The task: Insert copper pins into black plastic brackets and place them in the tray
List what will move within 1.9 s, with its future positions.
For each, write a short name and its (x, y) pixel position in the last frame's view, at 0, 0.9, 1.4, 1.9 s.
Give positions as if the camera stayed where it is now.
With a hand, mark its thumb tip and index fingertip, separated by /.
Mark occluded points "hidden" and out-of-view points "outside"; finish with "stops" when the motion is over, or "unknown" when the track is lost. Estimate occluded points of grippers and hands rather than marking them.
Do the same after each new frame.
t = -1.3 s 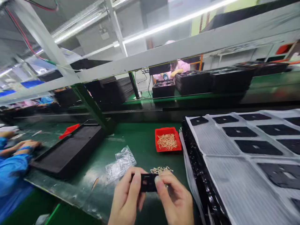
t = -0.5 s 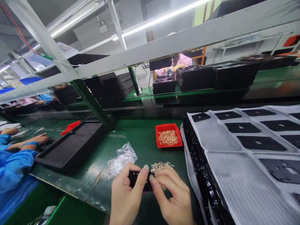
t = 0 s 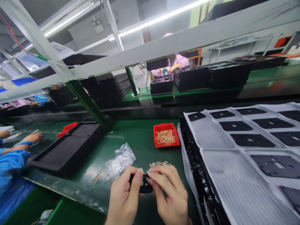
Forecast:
black plastic bracket: (143, 184) (158, 185) (151, 191) (147, 188)
left hand: (142, 170)/(144, 182) (152, 185)/(157, 187) (147, 192)/(147, 177) (146, 196)/(149, 181)
right hand: (156, 177)/(148, 176) (167, 183)/(160, 195) (168, 192)/(162, 191) (164, 187)/(158, 194)

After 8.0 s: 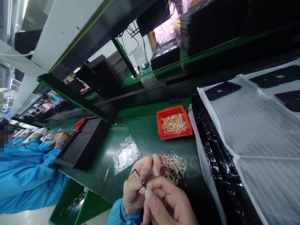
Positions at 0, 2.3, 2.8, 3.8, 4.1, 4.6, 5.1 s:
black plastic bracket: (222, 91) (222, 91) (222, 91) (222, 91) (222, 86) (184, 78) (140, 160)
bent copper pin strip with black coating: (140, 179) (116, 198) (144, 218) hidden hidden hidden hidden
left hand: (150, 188)/(140, 178) (95, 199)/(92, 147) (149, 218)/(97, 152) (150, 131)/(157, 115) (227, 83)/(221, 75) (203, 74)/(194, 74) (143, 161)/(141, 157)

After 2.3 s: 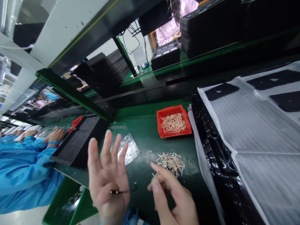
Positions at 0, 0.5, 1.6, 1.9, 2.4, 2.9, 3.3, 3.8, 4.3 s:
black plastic bracket: (221, 91) (221, 91) (221, 91) (221, 87) (187, 77) (141, 157) (146, 177) (149, 183) (148, 184)
bent copper pin strip with black coating: (120, 191) (147, 211) hidden hidden hidden hidden hidden hidden hidden
left hand: (100, 190)/(94, 142) (152, 209)/(100, 147) (153, 128)/(160, 112) (226, 84)/(220, 76) (206, 74)/(197, 74) (144, 157)/(142, 154) (145, 175)/(151, 169) (150, 182)/(157, 175) (151, 183)/(157, 175)

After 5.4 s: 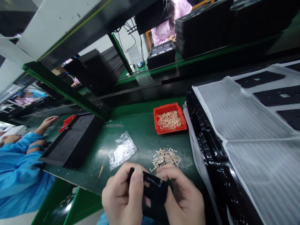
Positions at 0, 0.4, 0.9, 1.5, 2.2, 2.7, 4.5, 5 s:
black plastic bracket: (149, 187) (150, 177) (149, 180) (145, 180) (146, 181) (152, 175) (171, 219) (159, 214)
bent copper pin strip with black coating: (154, 181) (153, 170) hidden hidden hidden hidden hidden hidden
left hand: (135, 163)/(145, 180) (138, 159)/(148, 172) (148, 167)/(145, 177) (154, 174)/(146, 182) (151, 166)/(145, 183) (142, 161)/(152, 175) unknown
right hand: (162, 176)/(156, 183) (162, 177)/(161, 188) (163, 188)/(163, 197) (157, 191)/(158, 198) (156, 192)/(159, 199) (165, 176)/(162, 165) (198, 224)/(183, 220) outside/(177, 216)

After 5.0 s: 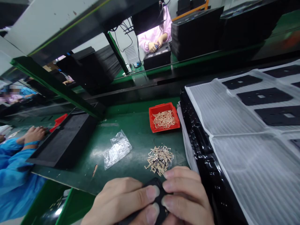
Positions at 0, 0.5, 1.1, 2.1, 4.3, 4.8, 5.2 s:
black plastic bracket: (151, 201) (135, 192) (131, 193) (148, 187) (148, 207) (158, 202) (162, 203)
right hand: (172, 211)/(167, 204) (148, 193)/(151, 196) (144, 197)/(149, 192) (166, 180)/(159, 181) (169, 208)/(161, 209) (182, 204)/(173, 211) unknown

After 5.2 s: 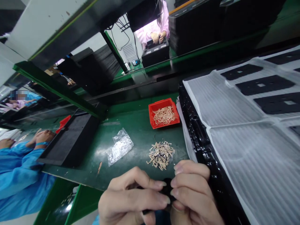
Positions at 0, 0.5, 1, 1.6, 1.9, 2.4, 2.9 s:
black plastic bracket: (159, 193) (138, 217) (142, 205) (145, 190) (140, 208) (137, 215) (140, 205)
left hand: (161, 221)/(167, 205) outside outside/(149, 217) (155, 211)/(155, 190) unknown

